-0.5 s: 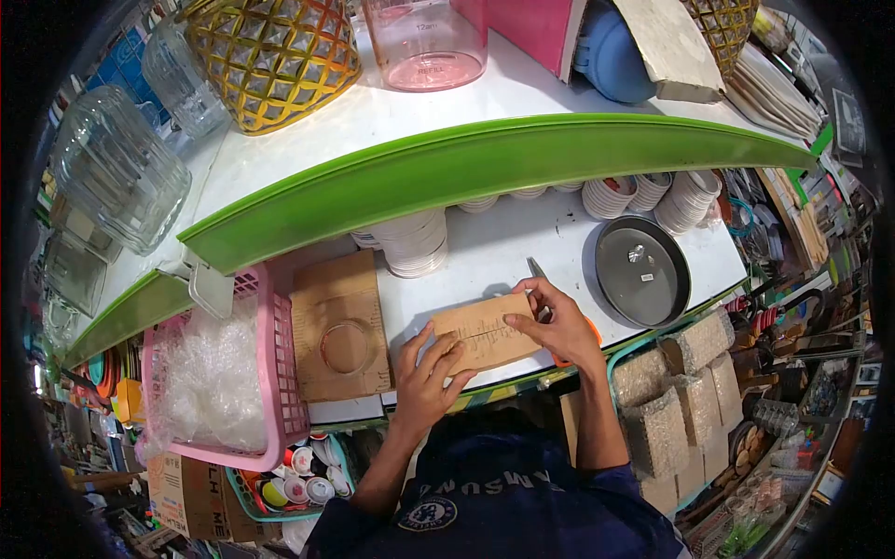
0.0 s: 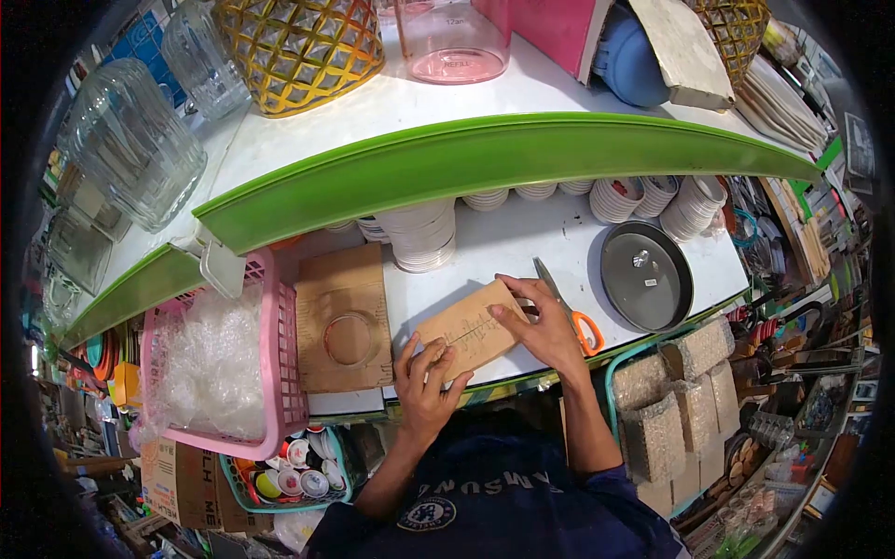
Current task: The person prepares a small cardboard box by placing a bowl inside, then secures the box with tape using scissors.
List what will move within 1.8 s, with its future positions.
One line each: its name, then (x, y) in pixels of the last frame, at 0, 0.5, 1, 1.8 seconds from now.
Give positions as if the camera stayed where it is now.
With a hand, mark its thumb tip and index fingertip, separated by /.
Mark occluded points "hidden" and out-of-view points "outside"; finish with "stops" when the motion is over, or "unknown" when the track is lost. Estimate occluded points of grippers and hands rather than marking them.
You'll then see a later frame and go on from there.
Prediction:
small brown cardboard box: (470, 330) (468, 332) (472, 334) (435, 386)
left hand: (466, 373)/(451, 353) (467, 376)/(450, 357) (462, 376)/(447, 357) (424, 440)/(404, 408)
right hand: (493, 310)/(501, 281) (491, 312)/(496, 283) (491, 316)/(503, 292) (464, 363)/(458, 327)

